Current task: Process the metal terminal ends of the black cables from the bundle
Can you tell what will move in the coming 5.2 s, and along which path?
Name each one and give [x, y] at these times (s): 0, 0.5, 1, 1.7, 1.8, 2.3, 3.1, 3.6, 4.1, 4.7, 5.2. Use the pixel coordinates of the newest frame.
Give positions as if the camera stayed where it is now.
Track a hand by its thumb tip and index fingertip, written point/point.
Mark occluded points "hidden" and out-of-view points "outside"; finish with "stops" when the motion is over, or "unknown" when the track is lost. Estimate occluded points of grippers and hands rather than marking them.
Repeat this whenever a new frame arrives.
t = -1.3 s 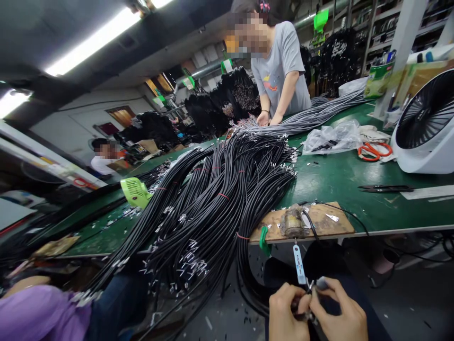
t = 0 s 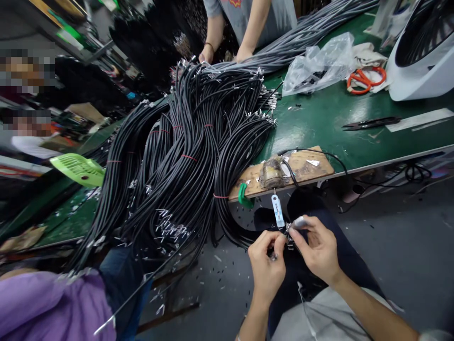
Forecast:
left hand: [281, 235]/[285, 246] [277, 232]/[279, 251] [286, 247]/[284, 253] [283, 231]/[279, 239] [281, 231]/[280, 237] [272, 243]/[276, 251] [277, 245]/[277, 248] [278, 243]/[278, 263] [274, 239]/[273, 265] [281, 243]/[276, 256] [272, 232]/[275, 244]
right hand: [293, 231]/[294, 227] [281, 233]/[282, 242] [283, 238]/[287, 247] [279, 196]/[272, 212] [279, 197]/[271, 212] [292, 214]/[291, 220] [281, 233]/[280, 240] [280, 241]/[281, 238] [285, 241]/[280, 240] [278, 232]/[283, 239] [288, 246]/[286, 237]

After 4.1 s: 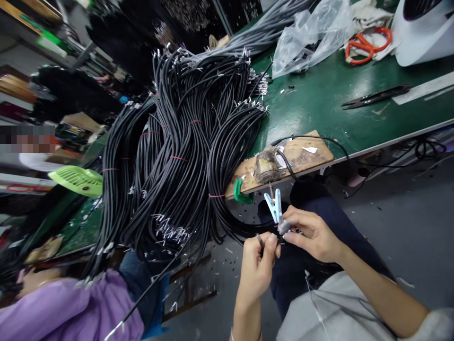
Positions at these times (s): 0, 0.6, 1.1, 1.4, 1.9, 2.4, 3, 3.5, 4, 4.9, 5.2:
left hand: [275, 235]/[276, 260] [282, 238]/[278, 252] [271, 228]/[277, 239] [280, 239]/[279, 247] [283, 249]/[275, 251] [280, 227]/[278, 233] [272, 238]/[276, 251] [282, 253]/[290, 250] [273, 235]/[281, 238] [287, 233]/[287, 228] [286, 236]/[288, 236]
right hand: [286, 237]/[280, 235] [278, 227]/[284, 234] [289, 241]/[286, 232] [279, 239]/[282, 250] [281, 194]/[280, 210] [279, 191]/[268, 208] [276, 247]/[275, 236] [278, 237]/[286, 246] [274, 193]/[267, 212] [290, 229]/[292, 226] [286, 221]/[288, 233]

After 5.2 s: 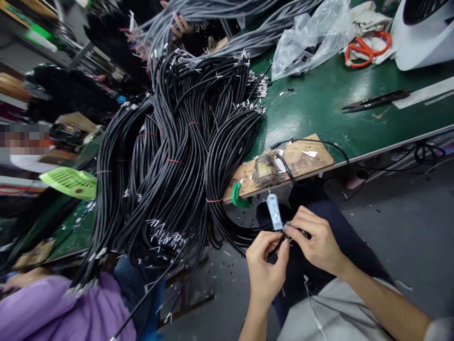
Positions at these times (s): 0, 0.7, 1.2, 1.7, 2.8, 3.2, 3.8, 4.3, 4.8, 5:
black cable bundle with red band: [214, 201] [213, 200] [214, 201] [214, 201] [213, 200] [213, 201] [212, 200] [224, 191] [224, 191] [226, 186]
left hand: [285, 242]/[287, 242] [276, 239]/[279, 262] [282, 238]/[282, 253] [275, 242]/[276, 246] [279, 257]/[280, 261] [278, 252]/[276, 252] [277, 243]/[278, 247] [248, 241]/[258, 244] [265, 262]/[274, 269] [258, 263]/[257, 260]
right hand: [285, 227]/[287, 239] [282, 240]/[281, 235] [289, 233]/[285, 238] [289, 228]/[291, 219] [286, 246]/[290, 267] [273, 197]/[274, 215] [287, 195]/[276, 211] [288, 252]/[280, 227] [292, 243]/[289, 238] [296, 246]/[295, 246]

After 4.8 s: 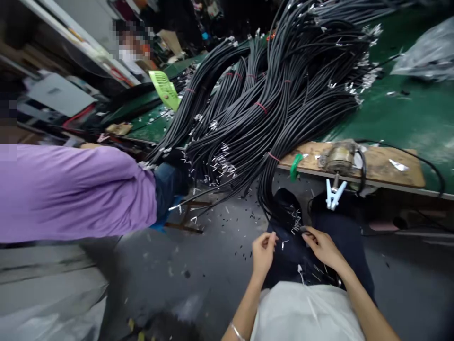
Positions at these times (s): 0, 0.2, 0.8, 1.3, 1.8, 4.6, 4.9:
black cable bundle with red band: [273, 157] [275, 155] [270, 168] [260, 217] [265, 224] hidden hidden
black cable bundle with red band: [254, 80] [254, 80] [254, 80] hidden hidden hidden outside
left hand: [277, 231]/[279, 240] [271, 228]/[268, 226] [271, 193]/[267, 189] [261, 230]/[253, 215] [204, 244]/[195, 220] [248, 152]/[238, 135] [244, 157]/[237, 136]
right hand: [304, 233]/[301, 229] [307, 238]/[303, 237] [294, 230]/[292, 213] [269, 199]/[267, 190] [280, 208]/[274, 201] unknown

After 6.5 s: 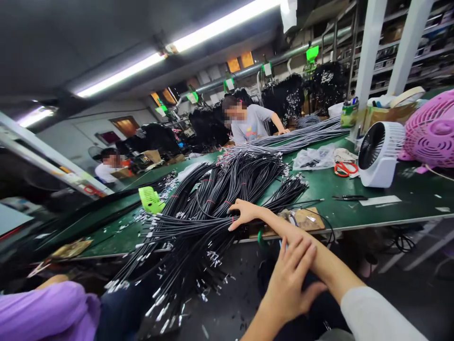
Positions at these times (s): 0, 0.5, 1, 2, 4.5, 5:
black cable bundle with red band: [227, 201] [227, 201] [227, 201] [227, 201] [215, 216] [222, 208]
left hand: [310, 279]/[307, 246] [306, 290]/[316, 277] [304, 299]/[306, 277] [294, 290]/[296, 271] [274, 211]/[266, 207] [269, 194]/[266, 191]
right hand: [231, 232]/[228, 214] [233, 208]/[236, 204] unknown

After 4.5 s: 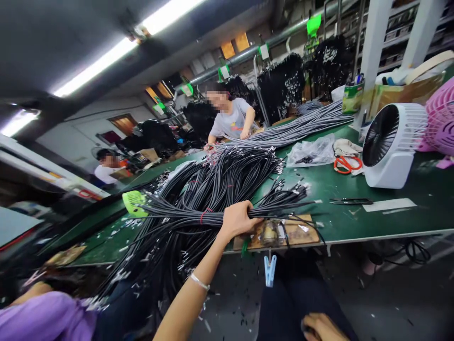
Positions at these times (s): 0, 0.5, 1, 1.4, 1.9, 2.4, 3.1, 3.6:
black cable bundle with red band: [202, 219] [198, 218] [186, 236] [226, 222] [226, 222] [221, 231] stops
left hand: [260, 218]/[252, 213] [252, 201]/[249, 197] [297, 301]/[311, 287] outside outside [256, 312]/[256, 318] [267, 313]/[269, 317] [268, 310]/[270, 311]

